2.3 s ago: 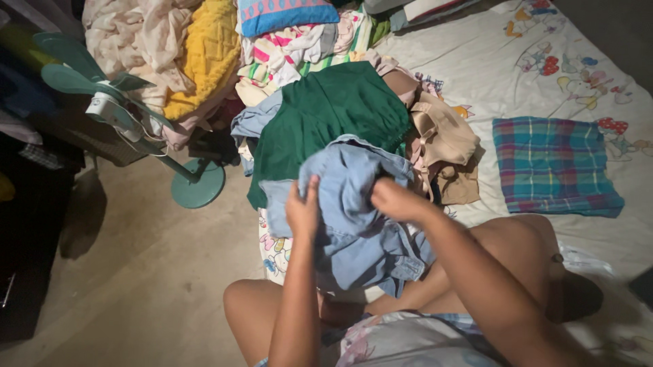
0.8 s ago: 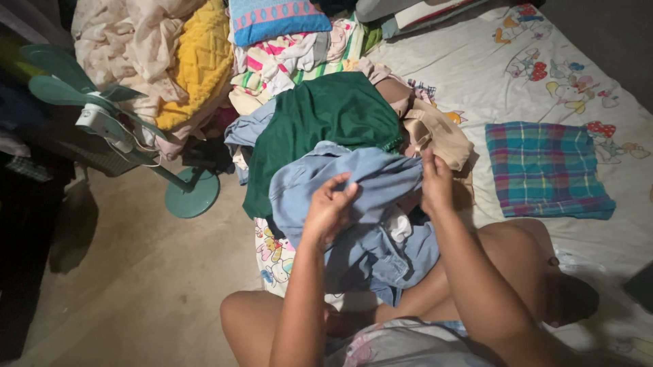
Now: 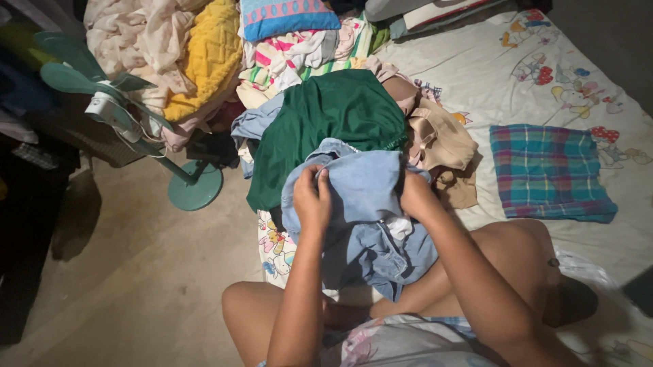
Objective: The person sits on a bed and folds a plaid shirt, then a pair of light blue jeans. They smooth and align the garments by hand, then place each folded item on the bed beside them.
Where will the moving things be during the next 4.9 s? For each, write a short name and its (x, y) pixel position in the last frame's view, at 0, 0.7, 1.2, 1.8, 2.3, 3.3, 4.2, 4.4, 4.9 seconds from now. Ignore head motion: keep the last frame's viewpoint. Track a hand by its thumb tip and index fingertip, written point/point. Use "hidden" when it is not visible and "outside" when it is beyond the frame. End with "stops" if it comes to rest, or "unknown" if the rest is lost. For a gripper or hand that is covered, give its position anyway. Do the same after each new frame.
light blue jeans: (355, 209) (353, 212) (354, 204) (365, 202) (347, 200) (343, 218) (348, 216) (347, 220) (352, 207)
left hand: (324, 170)/(321, 169) (323, 176)/(320, 175) (250, 178)/(249, 175) (313, 175)/(308, 169) (217, 161)/(225, 178) (352, 160)/(346, 159) (340, 169)/(322, 145) (358, 176)/(343, 150) (306, 172)/(303, 171)
right hand: (406, 184)/(396, 171) (362, 186)/(362, 176) (413, 174)/(413, 140) (405, 182)/(399, 157) (441, 137)/(443, 138) (387, 173)/(390, 174) (376, 193)/(370, 188) (378, 201)/(375, 199) (421, 161)/(417, 148)

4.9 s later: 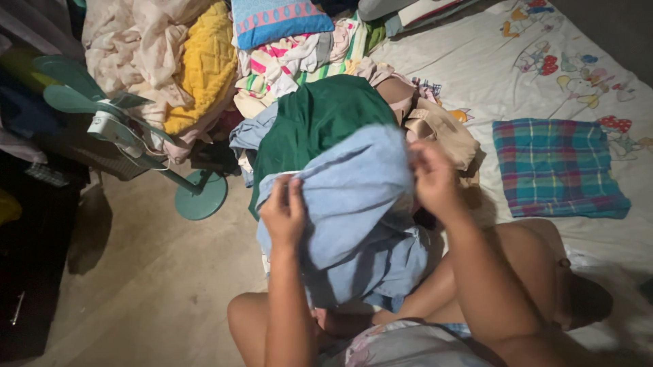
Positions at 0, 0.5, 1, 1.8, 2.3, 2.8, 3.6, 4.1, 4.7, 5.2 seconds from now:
light blue jeans: (347, 214) (345, 215) (336, 217) (334, 222) (338, 226) (342, 230) (333, 218) (334, 222) (337, 222) (345, 225)
left hand: (298, 181)/(296, 180) (315, 183)/(304, 172) (363, 177)/(366, 191) (342, 193)/(333, 167) (349, 178)/(352, 201) (361, 181)/(361, 188) (375, 185)/(357, 192) (376, 205)/(368, 206) (366, 201)/(358, 195) (363, 195)/(356, 191)
right hand: (415, 165)/(411, 152) (414, 156)/(411, 154) (410, 169)/(413, 162) (379, 188)/(380, 182) (395, 163)/(387, 174) (377, 207)/(375, 196) (391, 163)/(395, 165) (410, 156)/(402, 158) (407, 162)/(409, 159) (434, 178)/(420, 167)

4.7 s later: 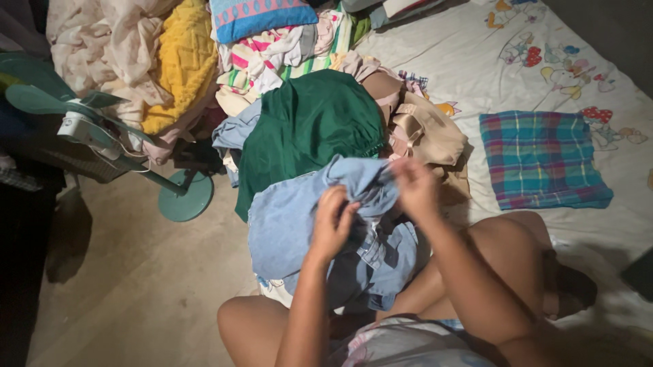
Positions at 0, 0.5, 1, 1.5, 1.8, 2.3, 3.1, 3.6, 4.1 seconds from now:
light blue jeans: (326, 226) (334, 229) (327, 229) (329, 227) (335, 221) (334, 225) (332, 219) (402, 175) (405, 204)
left hand: (355, 204)/(347, 198) (351, 198)/(344, 194) (364, 197)/(360, 195) (372, 208)/(357, 182) (352, 208)/(351, 194) (348, 206)/(344, 183) (296, 226)/(267, 203) (295, 220)/(270, 201) (337, 193)/(337, 188)
right hand: (395, 163)/(397, 159) (423, 179)/(409, 168) (381, 186)/(383, 180) (417, 182)/(414, 178) (491, 159)/(491, 153) (396, 186)/(390, 189) (326, 215)/(319, 196) (549, 101)/(561, 88) (378, 177)/(391, 132)

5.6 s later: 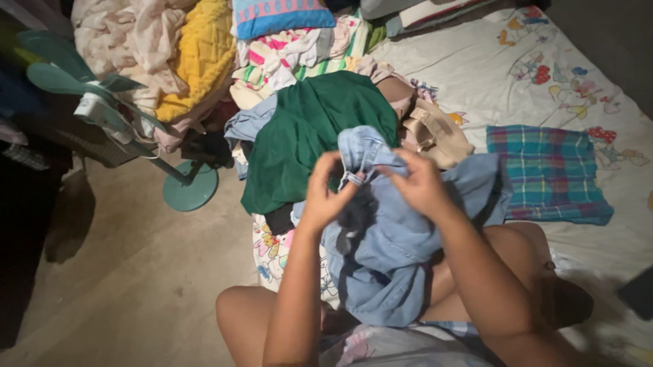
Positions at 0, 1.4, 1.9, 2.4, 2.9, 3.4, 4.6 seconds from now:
light blue jeans: (398, 224) (374, 198) (393, 203) (385, 224) (364, 182) (369, 203) (364, 206)
left hand: (360, 179)/(347, 156) (273, 178)/(284, 174) (319, 157)/(325, 148) (348, 192)/(359, 193) (263, 190)/(264, 199) (343, 175)/(336, 155) (352, 192)/(344, 192)
right hand: (380, 171)/(380, 156) (438, 150)/(451, 143) (379, 177)/(379, 162) (427, 164)/(417, 165) (437, 115)/(446, 107) (352, 168)/(347, 161) (357, 173)/(359, 171)

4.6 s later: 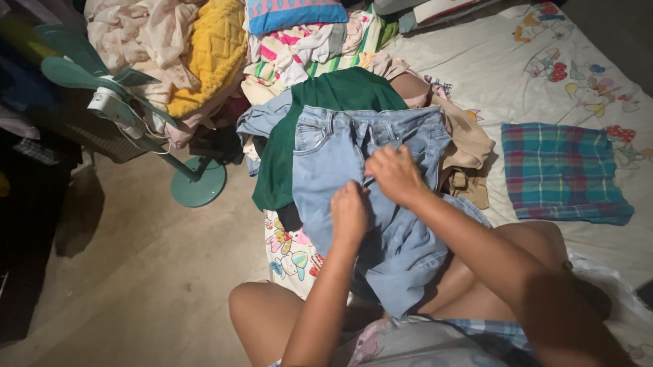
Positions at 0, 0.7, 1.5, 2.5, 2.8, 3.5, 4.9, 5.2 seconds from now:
light blue jeans: (377, 204) (380, 203) (380, 190) (376, 205) (369, 207) (369, 211) (371, 157) (317, 151)
left hand: (366, 189)/(358, 190) (384, 210)/(370, 204) (289, 166)/(282, 157) (272, 159)/(263, 160) (275, 163)/(260, 165) (286, 174)/(290, 168) (267, 200)/(260, 203) (193, 162)/(170, 145)
right hand: (370, 171)/(373, 169) (378, 162)/(381, 156) (458, 120)/(454, 108) (459, 134)/(454, 134) (466, 146)/(465, 141) (407, 127)/(407, 125) (494, 53)/(449, 55) (490, 108)/(467, 95)

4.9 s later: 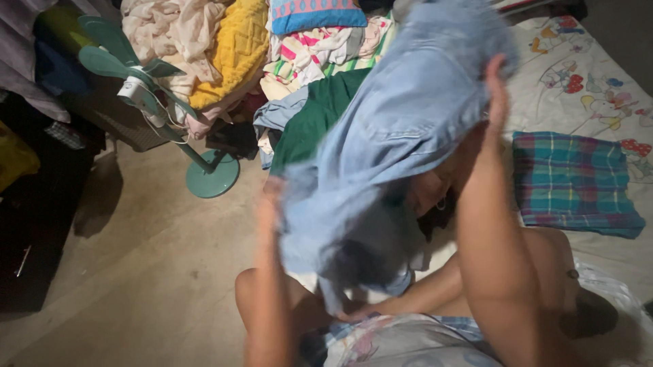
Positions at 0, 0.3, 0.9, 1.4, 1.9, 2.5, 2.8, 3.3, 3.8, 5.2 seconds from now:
light blue jeans: (383, 148) (331, 138) (377, 181) (377, 186) (374, 158) (374, 158) (374, 139) (360, 140) (389, 130) (377, 171)
left hand: (281, 185)/(274, 188) (218, 140)/(200, 122) (321, 170)/(326, 184) (331, 180)/(343, 189) (296, 87)/(264, 68) (306, 192)/(321, 188) (271, 144)/(280, 144) (337, 187)/(342, 194) (266, 174)/(277, 160) (326, 176)/(333, 186)
right hand: (505, 51)/(462, 53) (501, 107)/(480, 94) (505, 159)/(476, 148) (499, 162)/(477, 148) (484, 151)/(482, 136) (487, 147)/(471, 142) (506, 129)/(487, 124) (491, 144)/(474, 139) (548, 115)/(532, 104) (501, 168)/(537, 172)

